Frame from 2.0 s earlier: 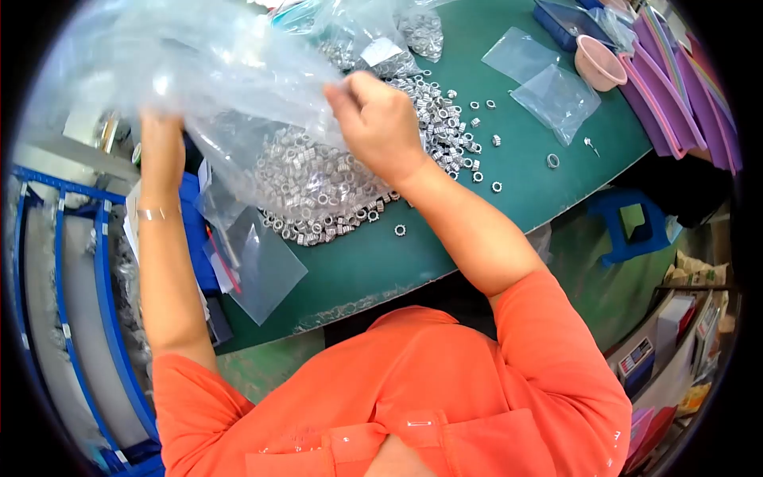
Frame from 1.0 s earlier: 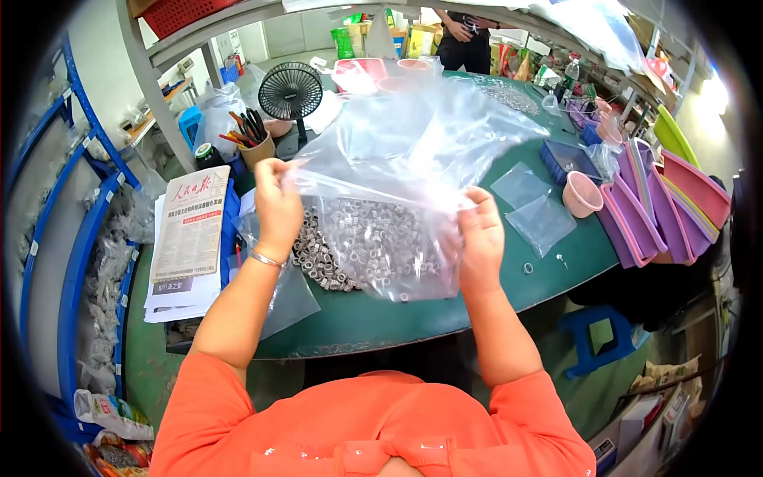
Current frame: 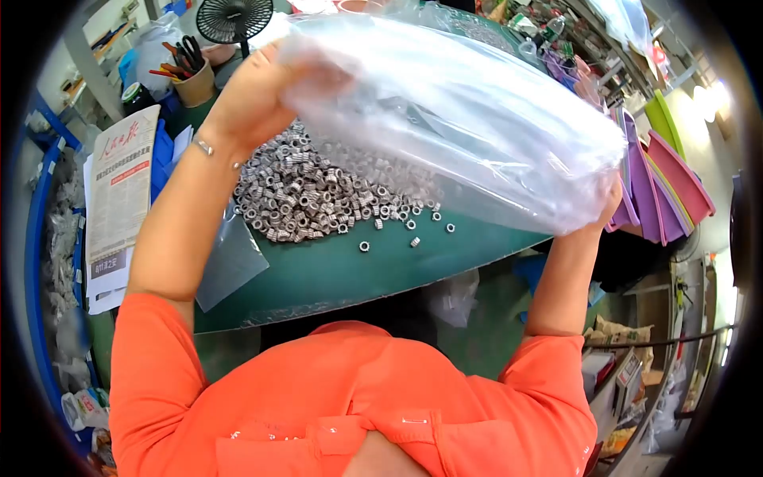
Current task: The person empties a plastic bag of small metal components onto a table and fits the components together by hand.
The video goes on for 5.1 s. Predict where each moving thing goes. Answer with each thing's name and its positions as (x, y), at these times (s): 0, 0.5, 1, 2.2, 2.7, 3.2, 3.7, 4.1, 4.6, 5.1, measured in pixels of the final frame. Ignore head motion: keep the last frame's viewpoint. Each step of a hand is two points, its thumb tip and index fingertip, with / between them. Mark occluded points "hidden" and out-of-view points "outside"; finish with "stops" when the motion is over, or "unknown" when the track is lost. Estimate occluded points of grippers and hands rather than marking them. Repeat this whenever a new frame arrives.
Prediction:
large clear plastic bag: (459, 125) (521, 132) (522, 120) (485, 170) stops
ribbed metal ring: (499, 217) (499, 217) (499, 217) (401, 252) (374, 260) (373, 263) (370, 263) stops
left hand: (320, 66)/(334, 65) (477, 86)/(468, 102) (502, 138)/(509, 126) (380, 258)/(380, 243) (367, 257)/(369, 251) (364, 260)/(369, 253) (365, 259)/(367, 252) (361, 264)/(363, 254) stops
right hand: (600, 160)/(584, 137) (568, 182)/(576, 138) (520, 177)/(526, 175) (399, 254)/(418, 226) (377, 263)/(382, 245) (376, 264)/(379, 253) (375, 262)/(378, 252) (374, 263)/(376, 251) (375, 264)/(377, 255) (373, 269)/(383, 261)

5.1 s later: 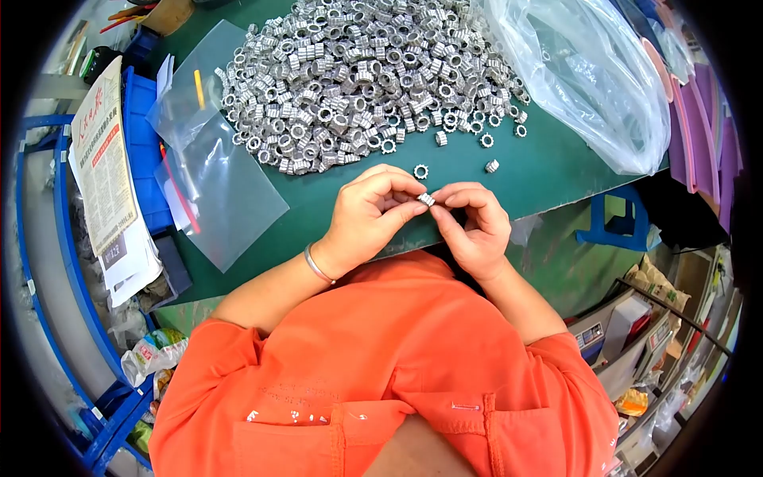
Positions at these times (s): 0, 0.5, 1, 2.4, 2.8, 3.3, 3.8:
ribbed metal ring: (426, 199) (427, 202) (424, 194) (434, 195) (426, 202) (405, 212) (399, 206)
ribbed metal ring: (491, 166) (491, 166) (491, 166) (491, 166) (491, 166) (481, 170) (432, 200)
left hand: (418, 207)/(421, 190) (420, 209)/(421, 194) (417, 206)/(418, 187) (418, 204)/(421, 193) (419, 209)/(423, 190) (411, 190)/(416, 184) (424, 207)/(427, 190)
right hand: (434, 210)/(448, 203) (433, 210)/(451, 199) (430, 206)/(445, 192) (434, 211)/(451, 197) (426, 215)/(435, 203) (479, 180)/(487, 162) (438, 210)/(454, 174)

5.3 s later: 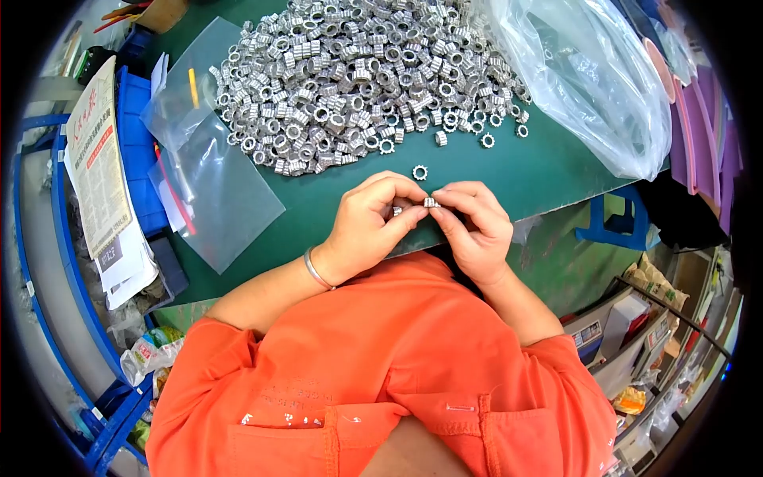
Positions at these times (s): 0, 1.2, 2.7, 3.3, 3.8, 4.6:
ribbed metal ring: (430, 203) (428, 201) (426, 209) (432, 210) (395, 201) (358, 200)
ribbed metal ring: (420, 173) (420, 173) (420, 173) (420, 173) (420, 173) (405, 193)
left hand: (417, 209)/(419, 197) (419, 212)/(419, 199) (420, 216)/(418, 200) (424, 221)/(422, 206) (395, 210)/(389, 204) (397, 206)/(395, 191)
right hand: (435, 209)/(441, 191) (433, 209)/(437, 191) (432, 216)/(435, 202) (436, 212)/(434, 198) (437, 188)/(436, 172) (409, 207)/(422, 162)

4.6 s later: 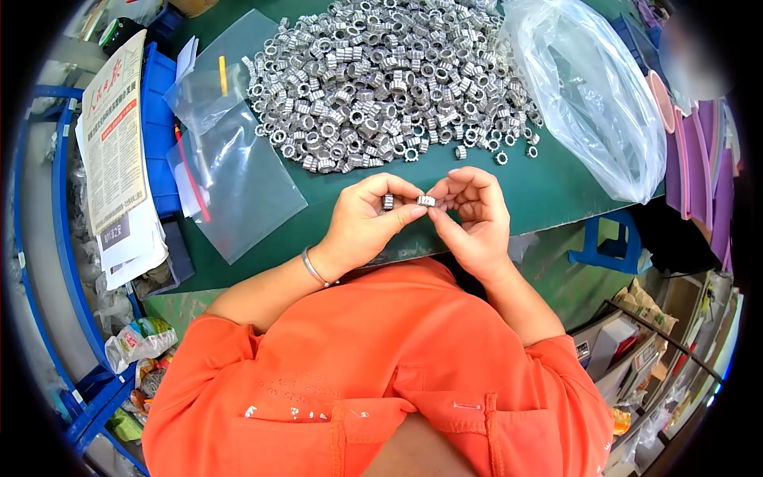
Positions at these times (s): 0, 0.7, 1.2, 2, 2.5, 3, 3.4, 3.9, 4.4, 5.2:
ribbed metal ring: (460, 151) (460, 151) (459, 154) (428, 199) (425, 203) (429, 203) (431, 203) (430, 206) (407, 200) hidden
ribbed metal ring: (501, 157) (501, 157) (501, 157) (501, 157) (501, 157) (501, 157) (501, 157) (501, 157) (501, 160) (433, 197)
left hand: (420, 210)/(419, 197) (419, 204)/(427, 200) (407, 193)/(418, 187) (419, 208)/(421, 195) (420, 210)/(419, 197) (420, 211)/(419, 198) (420, 208)/(420, 198) (420, 208)/(424, 199) (411, 197)/(417, 190) (426, 207)/(423, 196)
right hand: (431, 212)/(448, 172) (430, 215)/(454, 183) (460, 161)/(471, 151) (434, 207)/(446, 184) (429, 210)/(431, 195) (433, 212)/(450, 187) (434, 214)/(460, 186) (432, 217)/(456, 193) (496, 167)/(512, 163) (478, 160)/(481, 140)

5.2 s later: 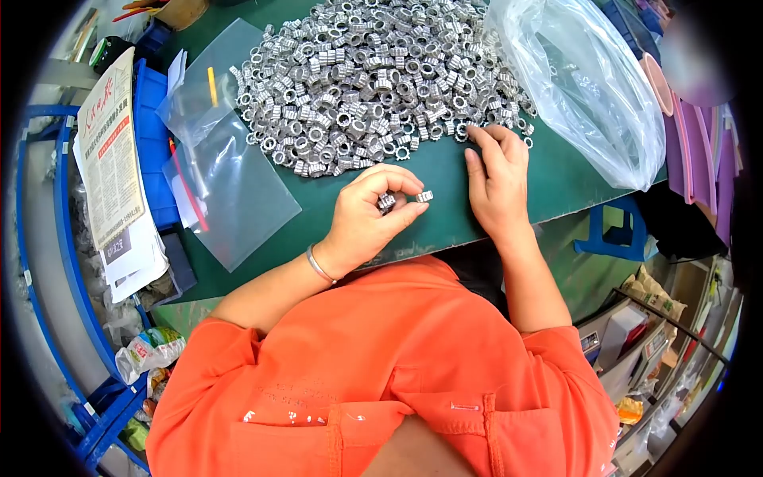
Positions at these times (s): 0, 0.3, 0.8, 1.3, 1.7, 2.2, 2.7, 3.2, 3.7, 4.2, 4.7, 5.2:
ribbed metal ring: hidden hidden (446, 177) (435, 203) (431, 202) (402, 192) hidden hidden hidden hidden hidden hidden
ribbed metal ring: hidden (433, 169) (430, 167) (430, 167) (430, 167) (430, 170) (426, 201) (415, 194) (403, 182) (409, 186) (419, 195) (418, 198)
ribbed metal ring: hidden (420, 159) (420, 159) (420, 159) (420, 159) (420, 159) (420, 159) (418, 168) (429, 182) stops
left hand: (419, 206)/(415, 195) (418, 204)/(414, 195) (398, 184)/(401, 184) (423, 213)/(420, 201) (418, 213)/(415, 202) (397, 190)/(405, 176) (417, 209)/(413, 190) (406, 203)/(406, 193) (391, 186)/(405, 186) (399, 188)/(408, 185) (403, 198)/(410, 187) (403, 198)/(416, 190)
right hand: (470, 155)/(472, 134) (451, 185)/(448, 173) (442, 187)/(452, 170) (439, 211)/(445, 194) (436, 209)/(436, 193) (435, 175)/(437, 158) (437, 202)/(435, 193) (426, 185)/(421, 175) (433, 193)/(432, 173) (424, 205)/(434, 182) (423, 201)/(429, 187) (424, 204)/(442, 181)

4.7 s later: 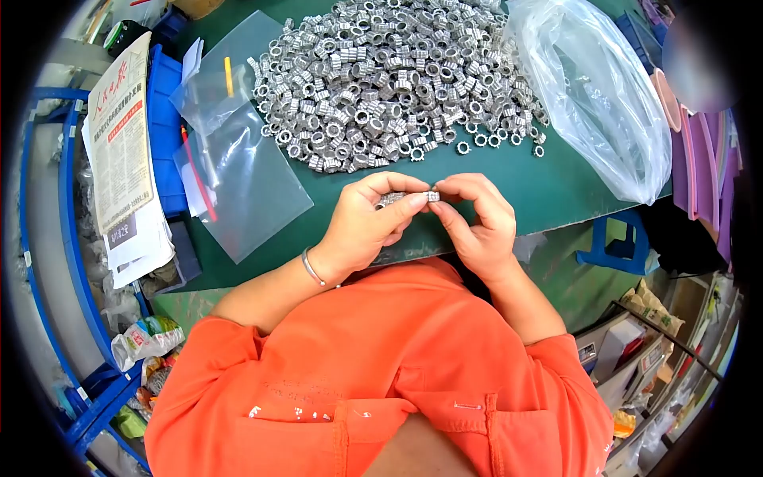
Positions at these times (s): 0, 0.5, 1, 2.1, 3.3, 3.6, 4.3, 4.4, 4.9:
ribbed metal ring: (433, 196) (432, 198) (431, 202) (432, 207) (430, 206) (405, 193) hidden hidden hidden
ribbed metal ring: (463, 148) (463, 148) (463, 148) (463, 148) (463, 148) (461, 147) (435, 195) stops
left hand: (418, 198)/(424, 188) (417, 198)/(430, 191) (417, 198)/(427, 191) (421, 215)/(425, 203) (422, 212)/(425, 201) (397, 185)/(411, 182) (421, 203)/(422, 192) (421, 202)/(422, 193) (425, 208)/(424, 196)
right hand: (436, 202)/(444, 189) (437, 205)/(456, 183) (435, 208)/(458, 186) (431, 217)/(441, 204) (438, 211)/(443, 203) (464, 161)/(470, 153) (434, 203)/(443, 182) (433, 201)/(440, 186) (443, 204)/(457, 186)

